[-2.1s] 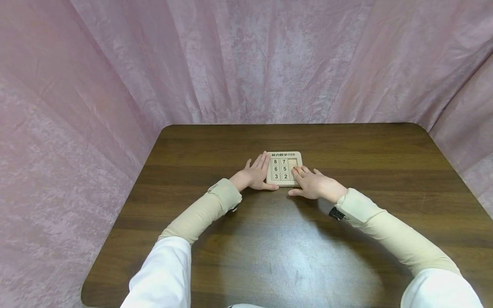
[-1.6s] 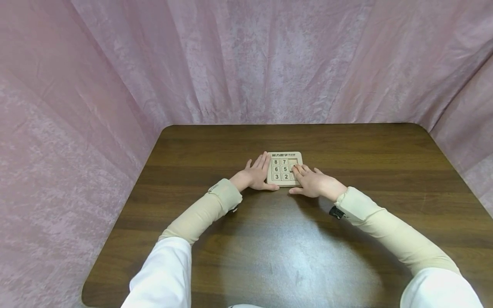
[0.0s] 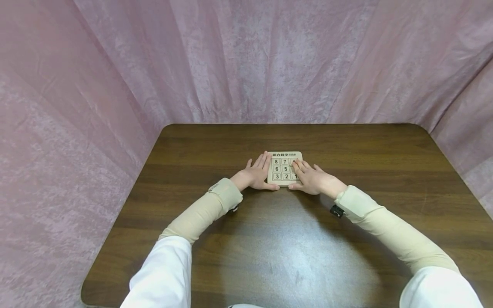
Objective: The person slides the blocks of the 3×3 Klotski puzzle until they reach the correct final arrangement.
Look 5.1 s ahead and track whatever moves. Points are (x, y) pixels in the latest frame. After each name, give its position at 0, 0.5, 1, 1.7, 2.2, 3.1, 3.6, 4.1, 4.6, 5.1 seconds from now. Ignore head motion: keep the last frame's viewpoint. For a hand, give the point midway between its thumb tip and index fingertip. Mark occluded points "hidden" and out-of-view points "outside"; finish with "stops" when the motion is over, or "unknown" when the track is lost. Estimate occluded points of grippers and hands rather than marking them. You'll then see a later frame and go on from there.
right hand: (288, 174) (289, 181) (290, 187) (289, 182) unknown

